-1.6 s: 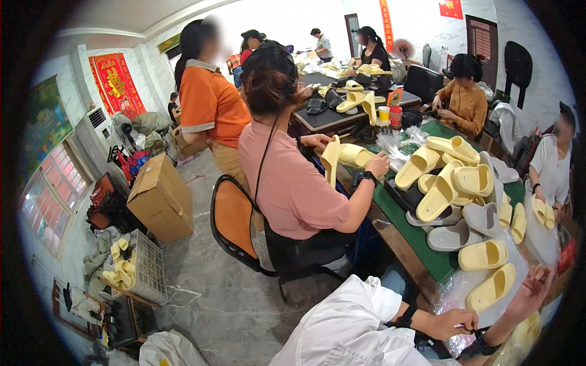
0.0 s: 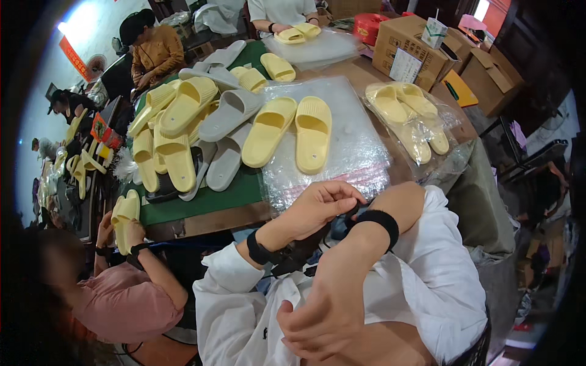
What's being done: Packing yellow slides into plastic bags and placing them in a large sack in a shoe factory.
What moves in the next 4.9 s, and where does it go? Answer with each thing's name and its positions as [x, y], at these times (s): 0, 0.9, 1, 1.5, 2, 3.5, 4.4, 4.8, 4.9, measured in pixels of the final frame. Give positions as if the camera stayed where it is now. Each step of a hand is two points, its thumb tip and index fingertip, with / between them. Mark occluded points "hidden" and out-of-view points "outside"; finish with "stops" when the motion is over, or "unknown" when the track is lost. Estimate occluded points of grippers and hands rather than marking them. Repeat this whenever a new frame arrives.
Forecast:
pair of yellow slides: [291, 134] [291, 134] [291, 134] [291, 134] [291, 134] [291, 129] [345, 168] [337, 188] [329, 202]
clear plastic bag: [330, 146] [330, 146] [330, 146] [330, 146] [330, 146] [330, 146] [315, 130] [324, 126] [332, 129]
left hand: [353, 202]/[362, 200] [359, 200]/[367, 200] [356, 200]/[364, 198] [277, 144]/[286, 139] [219, 103]/[221, 98] [312, 198]/[309, 183] [318, 190]/[316, 175] [312, 179]/[306, 163] [314, 186]/[306, 168]
right hand: [312, 342]/[299, 332] [295, 318]/[279, 313] [292, 309]/[277, 304] [259, 182]/[257, 173] [249, 210]/[240, 188] [277, 146]/[279, 132] [356, 184]/[343, 162] [350, 214]/[339, 201] [344, 225]/[332, 213]

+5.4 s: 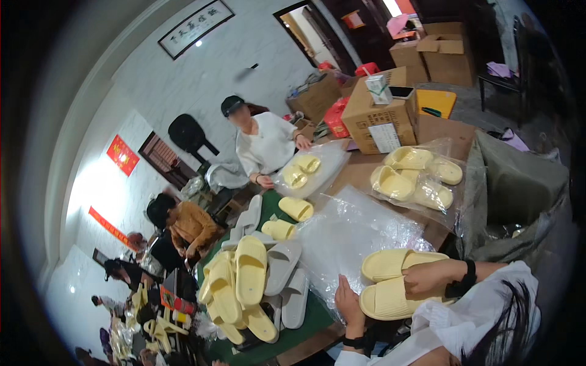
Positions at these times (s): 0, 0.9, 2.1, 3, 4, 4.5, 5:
pair of yellow slides: [396, 284] [390, 258] [368, 253] [370, 250] [361, 249] [355, 246] [351, 243]
clear plastic bag: [357, 242] [355, 244] [342, 254] [342, 259] [357, 248] [352, 248] [352, 250]
left hand: [355, 291]/[344, 277] [370, 297]/[359, 282] [376, 287]/[361, 275] [380, 280]/[367, 269] [370, 295]/[358, 280] stops
right hand: [407, 294]/[407, 288] [382, 275]/[387, 268] [375, 273]/[371, 259] [403, 281]/[385, 260] [401, 270]/[387, 248] [393, 266]/[390, 242] [393, 258]/[392, 251]

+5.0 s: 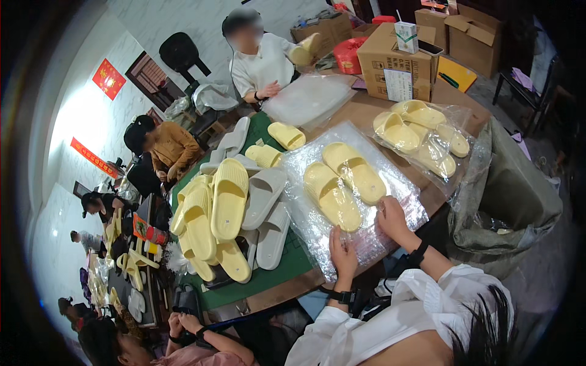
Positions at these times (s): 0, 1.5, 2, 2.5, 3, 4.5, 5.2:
right hand: [382, 211]/[382, 203] [352, 239]/[349, 225] [356, 240]/[355, 224] [358, 241]/[360, 229] [358, 240]/[356, 221] stops

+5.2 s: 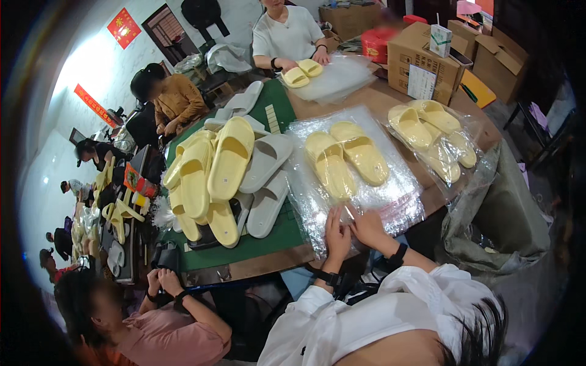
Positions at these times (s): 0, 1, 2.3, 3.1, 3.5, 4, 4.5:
pair of yellow slides: [345, 159] [343, 160] [349, 186] [407, 108] [398, 99] [405, 105] [403, 118]
clear plastic bag: [348, 172] [345, 172] [351, 190] [409, 112] [401, 103] [408, 110] [410, 125]
left hand: [344, 226]/[340, 207] [351, 206]/[337, 188] [338, 211]/[334, 205] [338, 211]/[337, 207] stops
right hand: [351, 225]/[349, 203] [360, 228]/[352, 236] [376, 204]/[371, 183] [417, 119]/[414, 113] [421, 105]/[423, 97] [420, 121]/[419, 123] [446, 162]/[448, 163]

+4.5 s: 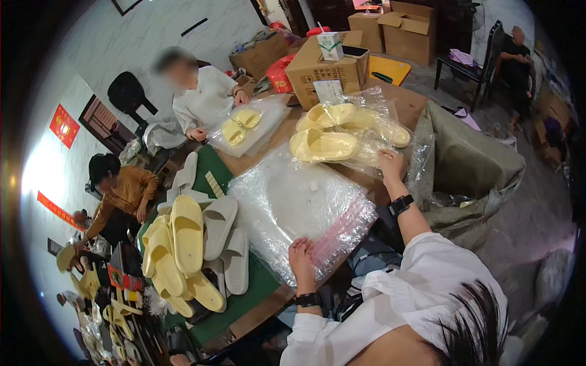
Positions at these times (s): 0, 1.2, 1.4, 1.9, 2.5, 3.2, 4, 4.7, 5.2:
pair of yellow slides: [325, 134] [321, 137] [319, 138] [311, 140] [293, 139] [430, 106] [435, 172] [461, 188] hidden
clear plastic bag: [334, 137] [330, 139] [328, 140] [318, 142] [303, 138] [440, 110] [443, 176] [454, 187] hidden
bagged pair of yellow slides: [375, 135] [370, 131] [370, 130] [368, 134] [360, 129] [494, 128] [483, 182] hidden hidden
left hand: [302, 243]/[300, 239] [306, 243]/[303, 238] [305, 242]/[303, 238] [304, 243]/[302, 239] [303, 244]/[302, 240] [349, 230]/[341, 213] [409, 226]/[410, 221] [413, 232]/[419, 228] [411, 235]/[414, 229]
right hand: [382, 153]/[385, 152] [378, 149]/[384, 145] [372, 153]/[369, 153] [352, 154]/[348, 151] [333, 133]/[322, 131] [459, 139]/[456, 126] [463, 183]/[461, 175] [438, 203]/[442, 205] [385, 179]/[398, 158]

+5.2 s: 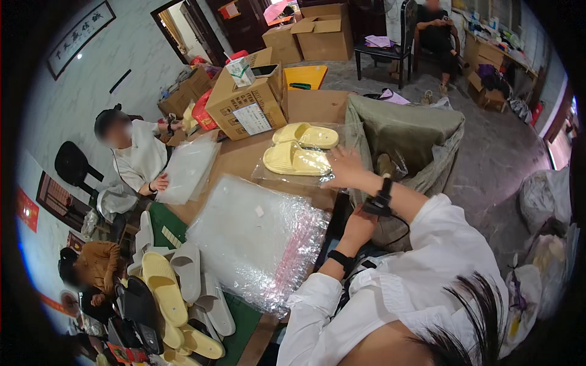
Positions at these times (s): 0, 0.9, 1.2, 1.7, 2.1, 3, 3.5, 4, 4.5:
bagged pair of yellow slides: [300, 150] [390, 142] [404, 158] [396, 173] hidden hidden hidden hidden hidden
pair of black slides: [137, 316] [137, 316] [137, 316] [137, 316] [137, 316] [140, 314] [132, 299] [122, 273] [121, 272]
pair of yellow slides: hidden hidden hidden [164, 301] [164, 301] [164, 301] [158, 288] [156, 260] [159, 266]
pair of yellow slides: hidden hidden hidden [183, 351] [183, 351] [183, 351] [183, 351] [183, 351] [162, 329]
left hand: [370, 224]/[372, 218] [370, 222]/[370, 221] [370, 222]/[370, 218] [371, 219]/[370, 217] [301, 214]/[290, 196] [159, 336]/[154, 346] [150, 310]/[139, 312] [138, 282]/[123, 279] [167, 301]/[149, 293]
right hand: [325, 182]/[332, 158] [438, 106]/[435, 107] [409, 127]/[412, 124] [390, 178]/[392, 173] [331, 183]/[329, 174] [209, 301]/[189, 274] [153, 300]/[148, 261] [166, 284]/[144, 274] [166, 294]/[151, 293]

